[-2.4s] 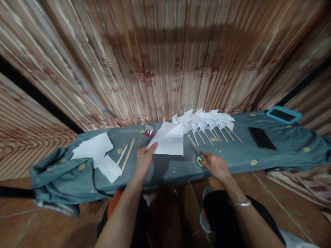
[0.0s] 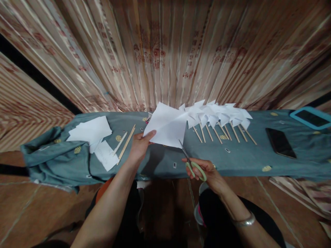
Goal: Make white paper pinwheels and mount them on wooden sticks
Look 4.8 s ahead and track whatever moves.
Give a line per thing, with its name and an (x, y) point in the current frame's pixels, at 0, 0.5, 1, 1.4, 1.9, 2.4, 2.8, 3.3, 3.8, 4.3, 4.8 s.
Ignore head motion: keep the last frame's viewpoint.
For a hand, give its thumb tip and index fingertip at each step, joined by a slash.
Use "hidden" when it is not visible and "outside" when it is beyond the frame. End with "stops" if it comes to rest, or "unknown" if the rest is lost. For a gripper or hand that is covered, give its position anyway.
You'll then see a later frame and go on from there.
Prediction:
white square paper sheet: (168, 125) (168, 125) (168, 126) (168, 127) (172, 131) (174, 132) (175, 132) (177, 135) (175, 135) (166, 127) (179, 152)
scissors with light green handles: (191, 162) (189, 162) (189, 163) (188, 162) (188, 163) (188, 161) (188, 162) (189, 162) (189, 162) (194, 164) (212, 145)
left hand: (157, 131)/(156, 133) (158, 132)/(157, 133) (158, 133)/(157, 135) (159, 134)/(158, 136) (161, 136)/(160, 139) (164, 138)/(162, 141) (165, 138)/(163, 140) (166, 140)/(165, 143) (165, 140)/(164, 143) (158, 134)/(156, 135) (169, 151)/(166, 152)
right hand: (192, 168)/(181, 160) (190, 169)/(181, 161) (188, 169)/(180, 162) (187, 170)/(180, 162) (186, 168)/(179, 162) (187, 166)/(182, 165) (187, 166)/(181, 163) (186, 166)/(186, 170) (187, 166)/(186, 170) (194, 171)/(186, 168) (202, 153)/(204, 142)

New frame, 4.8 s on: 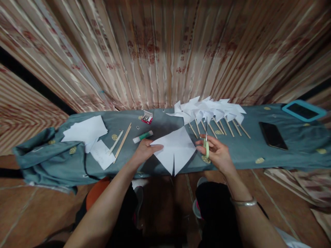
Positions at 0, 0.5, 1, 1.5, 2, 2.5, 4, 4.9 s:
white square paper sheet: (174, 148) (182, 137) (177, 132) (171, 130) (156, 120) (157, 121) stops
scissors with light green handles: (206, 140) (206, 139) (194, 136) (191, 136) (170, 164) (168, 163) stops
left hand: (165, 148)/(162, 149) (158, 135)/(163, 134) (183, 145)/(178, 136) (175, 140)/(170, 135) (160, 130)/(156, 126) (162, 132)/(155, 123) (163, 133)/(157, 125) (162, 132)/(158, 127)
right hand: (196, 148)/(199, 137) (194, 146)/(199, 139) (184, 140)/(188, 134) (181, 140)/(184, 134) (163, 168)/(162, 164) (162, 167)/(161, 165) stops

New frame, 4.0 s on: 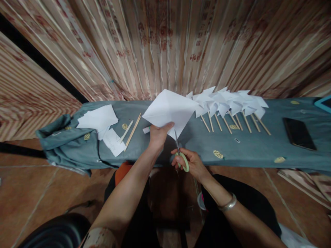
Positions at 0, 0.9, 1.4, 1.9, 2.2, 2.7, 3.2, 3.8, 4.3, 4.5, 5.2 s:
white square paper sheet: (170, 112) (170, 112) (172, 115) (173, 114) (174, 115) (176, 117) (177, 119) (179, 120) (179, 120) (179, 120) (167, 113)
scissors with light green handles: (179, 153) (179, 152) (180, 150) (180, 150) (181, 150) (182, 149) (183, 149) (184, 147) (184, 147) (184, 147) (186, 154)
left hand: (175, 123)/(169, 115) (174, 122)/(169, 117) (174, 125)/(170, 122) (174, 125)/(170, 121) (175, 127)/(172, 122) (177, 128)/(173, 125) (178, 130)/(174, 128) (179, 132)/(176, 130) (180, 132)/(176, 131) (180, 132)/(176, 131) (169, 124)/(165, 119)
right hand: (173, 157)/(172, 155) (171, 157)/(172, 155) (173, 155)/(173, 154) (173, 155)/(173, 153) (174, 154)/(174, 153) (175, 153)/(175, 152) (176, 151)/(175, 152) (177, 151)/(176, 151) (177, 150)/(178, 153) (176, 151)/(178, 153) (181, 157)/(180, 159)

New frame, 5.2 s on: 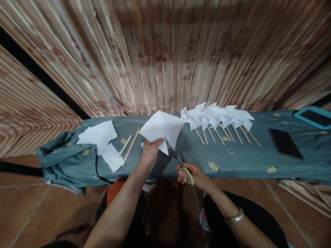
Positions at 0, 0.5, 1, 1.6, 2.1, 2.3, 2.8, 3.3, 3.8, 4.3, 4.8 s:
white square paper sheet: (163, 129) (177, 147) (179, 145) (173, 135) (163, 134) (160, 132) (164, 132) stops
scissors with light green handles: (183, 167) (206, 146) (198, 142) (194, 141) (187, 159) (182, 168) stops
left hand: (165, 139)/(162, 134) (170, 153)/(169, 149) (172, 151)/(168, 141) (171, 143)/(169, 140) (156, 136)/(156, 133) (154, 134)/(153, 131) (157, 136)/(157, 132) stops
right hand: (177, 170)/(177, 172) (201, 146)/(197, 146) (188, 145)/(190, 142) (184, 139)/(186, 139) (182, 157)/(178, 159) (178, 172)/(174, 170) (175, 174)/(173, 174) stops

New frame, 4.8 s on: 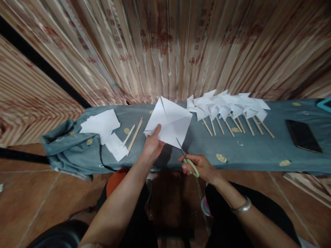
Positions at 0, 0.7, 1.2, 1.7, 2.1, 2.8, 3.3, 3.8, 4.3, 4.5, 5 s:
white square paper sheet: (169, 122) (172, 125) (175, 127) (177, 128) (176, 128) (178, 128) (178, 128) (175, 127) (163, 125) (176, 139) (188, 139)
scissors with light green handles: (186, 159) (186, 158) (187, 157) (188, 157) (187, 156) (188, 155) (188, 156) (187, 156) (203, 153) (214, 143) (216, 138)
left hand: (160, 125)/(161, 122) (163, 127)/(163, 122) (166, 129)/(166, 124) (167, 130)/(168, 126) (168, 130)/(168, 126) (169, 130)/(169, 128) (169, 130)/(169, 127) (167, 128)/(167, 125) (158, 126)/(155, 122) (169, 135)/(167, 131) (168, 136)/(175, 137)
right hand: (180, 166)/(179, 163) (180, 164)/(179, 161) (180, 164)/(179, 161) (180, 162)/(179, 160) (180, 162)/(179, 160) (179, 161)/(180, 160) (179, 161)/(180, 160) (178, 162)/(180, 161) (196, 158)/(195, 157) (203, 148)/(204, 143) (202, 143)/(204, 138)

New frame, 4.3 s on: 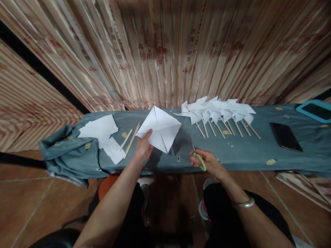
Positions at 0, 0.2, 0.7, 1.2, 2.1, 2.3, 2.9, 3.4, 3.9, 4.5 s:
white square paper sheet: (159, 128) (172, 141) (182, 141) (168, 131) (162, 121) (164, 122) stops
scissors with light green handles: (196, 154) (206, 145) (206, 140) (190, 134) (176, 161) (177, 159) (177, 159) (177, 157) (176, 156) (175, 155)
left hand: (154, 130)/(152, 126) (165, 138)/(163, 134) (163, 137)/(170, 139) (173, 138)/(165, 130) (166, 128)/(162, 126) (168, 129)/(164, 125) (168, 129)/(164, 126) (169, 130)/(164, 126) (164, 131)/(161, 125) (165, 134)/(163, 130)
right hand: (189, 158)/(190, 158) (195, 149)/(197, 145) (193, 144)/(196, 140) (179, 134)/(183, 132) (169, 165)/(168, 165) (170, 164)/(170, 165) (169, 165)/(170, 163) (169, 164)/(170, 162) (167, 162)/(169, 160) (166, 160)/(169, 159)

